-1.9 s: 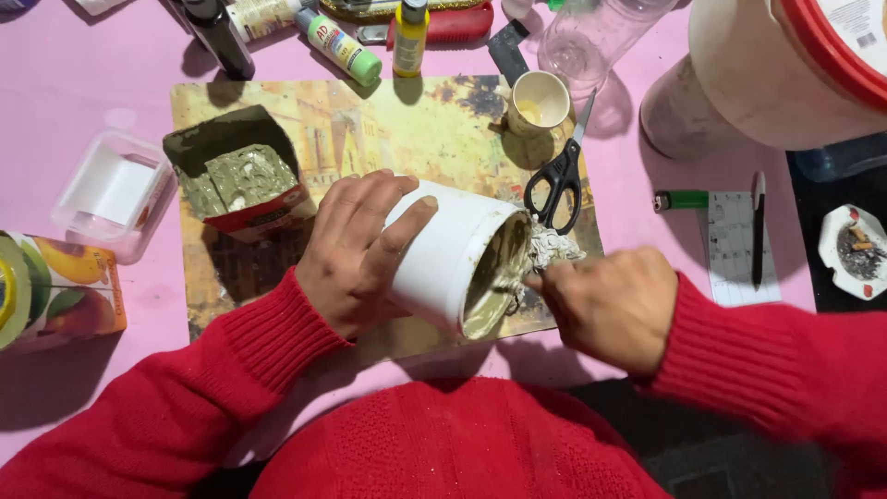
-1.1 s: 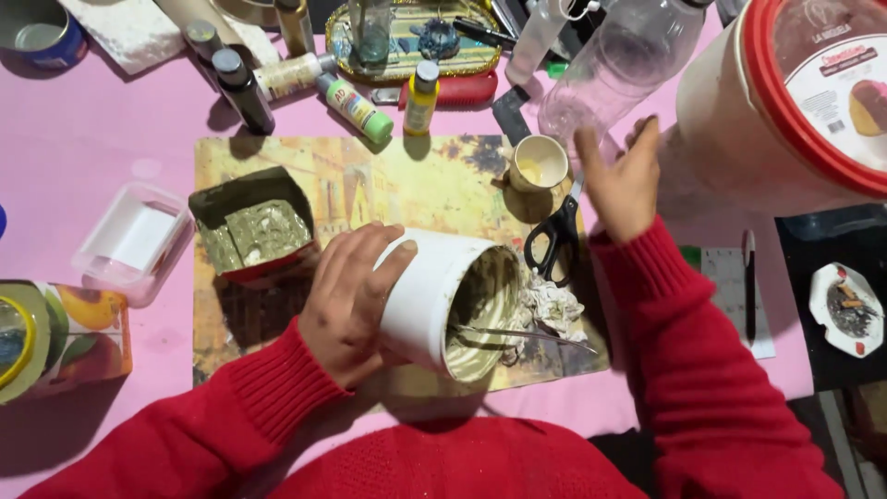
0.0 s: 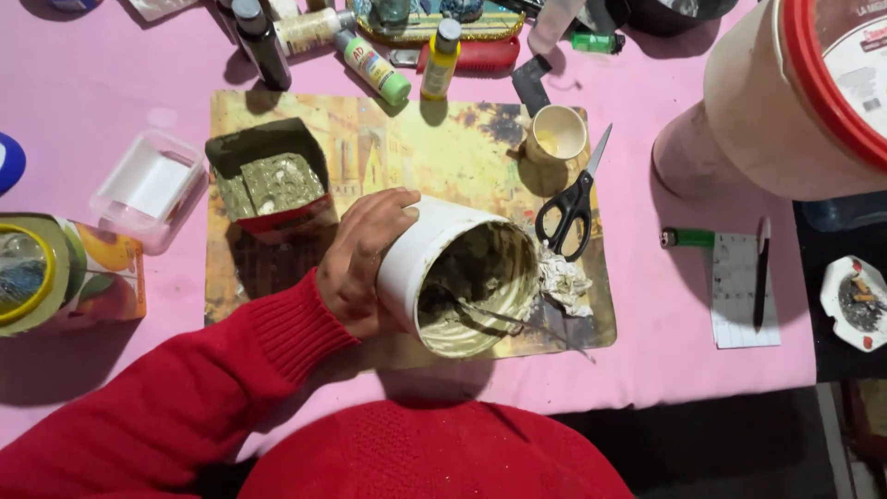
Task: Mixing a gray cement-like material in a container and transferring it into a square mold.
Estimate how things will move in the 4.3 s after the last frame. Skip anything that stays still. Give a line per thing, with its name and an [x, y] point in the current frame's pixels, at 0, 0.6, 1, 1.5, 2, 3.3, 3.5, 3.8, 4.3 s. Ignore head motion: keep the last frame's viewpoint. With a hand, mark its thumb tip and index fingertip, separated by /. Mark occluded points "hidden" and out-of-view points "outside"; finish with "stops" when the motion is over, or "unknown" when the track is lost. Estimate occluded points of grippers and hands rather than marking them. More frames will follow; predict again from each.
white plastic mixing tub: [457, 274] [456, 281] [460, 285] [470, 289] [465, 288] [470, 289] [471, 288] [468, 286] [467, 272]
metal mixing spoon: [520, 323] [509, 325] [513, 328] [514, 347] [519, 313] [503, 332] [513, 299] [471, 316] [544, 281]
left hand: [440, 321]/[408, 214] [440, 326]/[406, 224] [443, 329]/[411, 223] [449, 316]/[432, 241] [445, 319]/[428, 230] [453, 323]/[432, 232] [449, 310]/[433, 233] [449, 305]/[431, 231] [452, 305]/[413, 217]

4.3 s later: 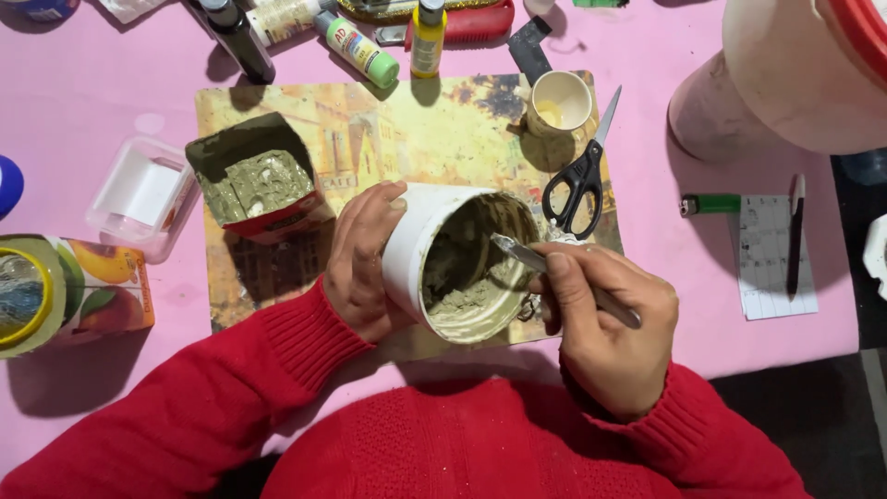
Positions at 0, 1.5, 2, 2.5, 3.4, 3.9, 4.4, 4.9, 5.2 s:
white plastic mixing tub: [464, 261] [472, 279] [475, 279] [476, 282] [478, 280] stops
metal mixing spoon: [547, 266] [505, 322] [503, 334] [506, 310] [529, 293] [517, 294] [544, 327] [524, 288] [546, 303]
left hand: [454, 296]/[399, 207] [444, 288]/[422, 222] [454, 295]/[430, 227] [457, 312]/[434, 228] [470, 311]/[433, 228] [471, 331]/[442, 229] [471, 316]/[454, 236] [469, 314]/[436, 224] [466, 310]/[430, 219]
right hand: [555, 262]/[538, 251] [545, 367]/[522, 320] [535, 366]/[509, 334] [549, 359]/[509, 303] [538, 281]/[524, 305] [552, 329]/[537, 299] [515, 346]/[508, 315] [508, 275]/[507, 307] [558, 291]/[531, 300]

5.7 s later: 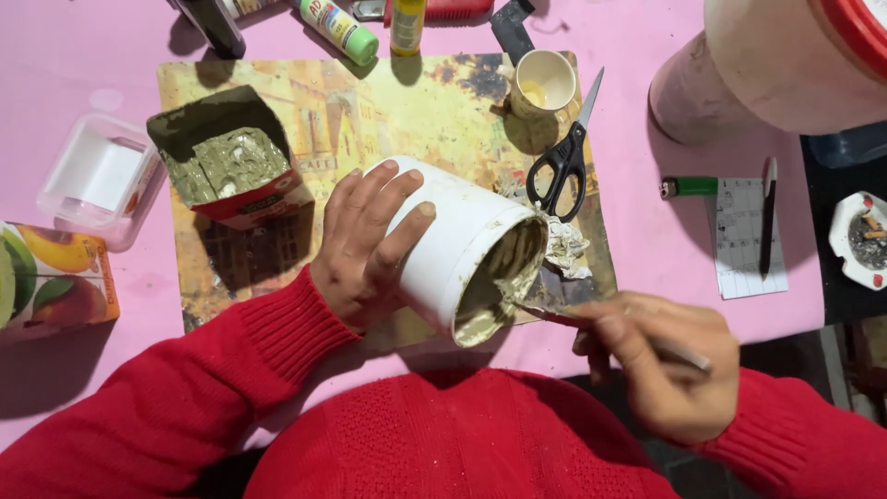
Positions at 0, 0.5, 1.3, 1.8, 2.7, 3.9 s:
white plastic mixing tub: [463, 251] [463, 249] [464, 253] [464, 251] [424, 222] [421, 214]
metal mixing spoon: [582, 323] [581, 297] [557, 279] [504, 303] [470, 283] [467, 274]
crumpled stained paper towel: [565, 245] [565, 245] [565, 245] [565, 245] [565, 245] [524, 199]
left hand: [432, 256]/[422, 208] [450, 273]/[421, 204] [440, 265]/[424, 214] [447, 279]/[416, 206] [411, 249]/[356, 173] [318, 202]/[382, 157]
right hand: [600, 318]/[577, 306] [582, 281]/[558, 270] [557, 294]/[544, 295] [508, 294]/[508, 277] [534, 354]/[551, 289] [494, 262]/[498, 240]

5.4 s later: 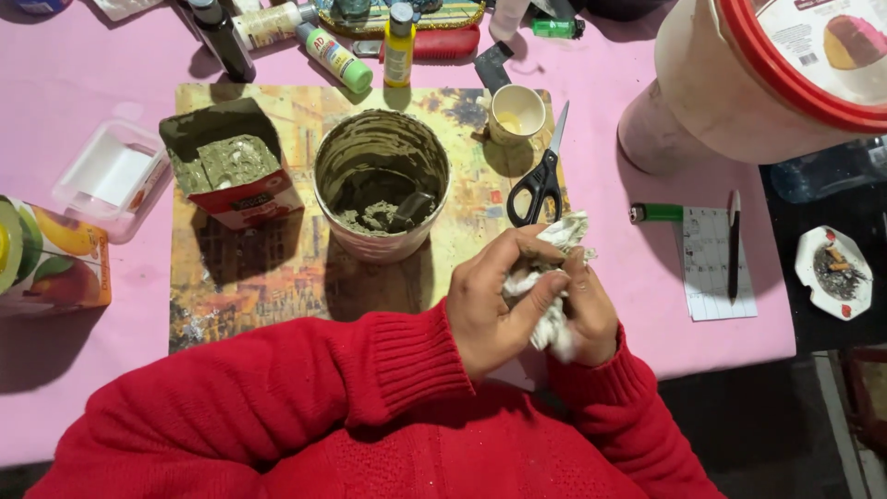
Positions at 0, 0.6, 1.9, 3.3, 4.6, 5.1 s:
white plastic mixing tub: [381, 184] [381, 184] [373, 191] [428, 246] stops
metal mixing spoon: [407, 212] [407, 212] [394, 220] [473, 304] [495, 321] [479, 307]
crumpled stained paper towel: [549, 283] [550, 255] [515, 247] stops
left hand: [561, 280]/[552, 251] [537, 256]/[548, 221] [420, 275]/[311, 160] [434, 286]/[400, 221] [435, 291]/[400, 218] [435, 282]/[400, 216]
right hand: [586, 256]/[527, 248] [582, 242]/[577, 197] [388, 233]/[389, 202] [487, 295]/[464, 269] [526, 306]/[511, 300] [469, 312]/[457, 283]

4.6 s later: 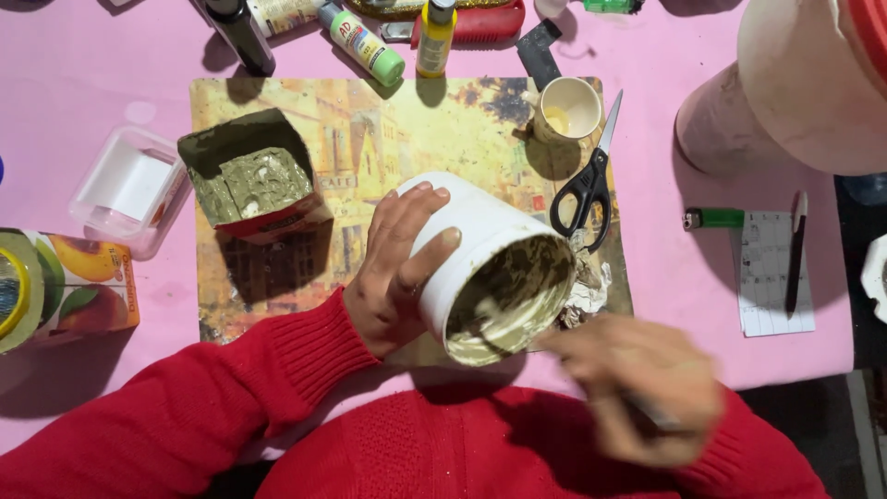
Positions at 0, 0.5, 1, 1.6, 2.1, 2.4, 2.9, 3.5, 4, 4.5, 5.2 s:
metal mixing spoon: [547, 347] [529, 330] [564, 323] [535, 328] [551, 330] [548, 288] [525, 343] [524, 340] [530, 340] [515, 328] [516, 314]
left hand: [478, 307]/[449, 236] [478, 295]/[449, 233] [475, 297]/[444, 234] [478, 301]/[448, 237] [472, 298]/[440, 229] [475, 307]/[444, 232] [474, 301]/[440, 224] [478, 297]/[451, 240] [472, 303]/[435, 227] [476, 293]/[438, 229] [464, 280]/[431, 218]
right hand: [588, 337]/[573, 333] [521, 339]/[512, 311] [553, 336]/[541, 302] [523, 348]/[509, 312] [547, 327]/[537, 308] [529, 290]/[526, 266] [528, 360]/[510, 323] [517, 350]/[508, 306] [552, 432]/[552, 344] [511, 383]/[523, 326] [535, 379]/[536, 324]

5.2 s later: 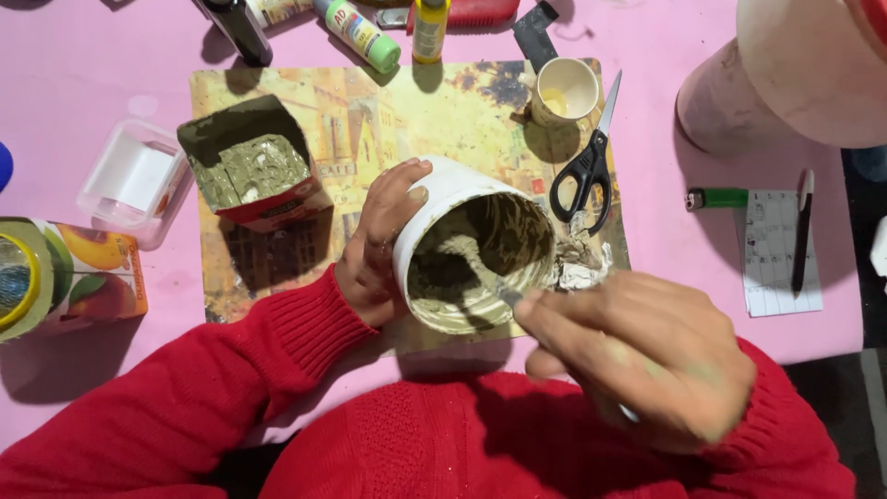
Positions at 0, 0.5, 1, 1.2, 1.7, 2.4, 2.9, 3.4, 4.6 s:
white plastic mixing tub: [474, 248] [479, 252] [484, 255] [479, 252] [481, 250] [463, 244] [418, 239] [336, 246] [325, 258]
metal mixing spoon: [507, 294] [505, 340] [528, 351] [534, 317] [526, 315] [523, 289] [529, 281] [516, 308] [455, 284]
crumpled stained paper towel: [579, 261] [579, 261] [579, 261] [579, 261] [579, 261] [555, 285] hidden hidden [628, 361]
left hand: [459, 265]/[419, 200] [466, 269]/[426, 201] [466, 272]/[435, 208] [468, 283]/[433, 204] [469, 284]/[435, 208] [459, 286]/[405, 197] [402, 264]/[317, 186] [281, 299]/[211, 187] [210, 281]/[246, 189]
right hand: [525, 356]/[522, 300] [551, 394]/[552, 360] [592, 398]/[580, 388] [589, 384]/[578, 360] [556, 391]/[554, 316] [525, 306]/[520, 280] [512, 254]/[504, 218] [489, 341]/[456, 325] [656, 357]/[621, 358]

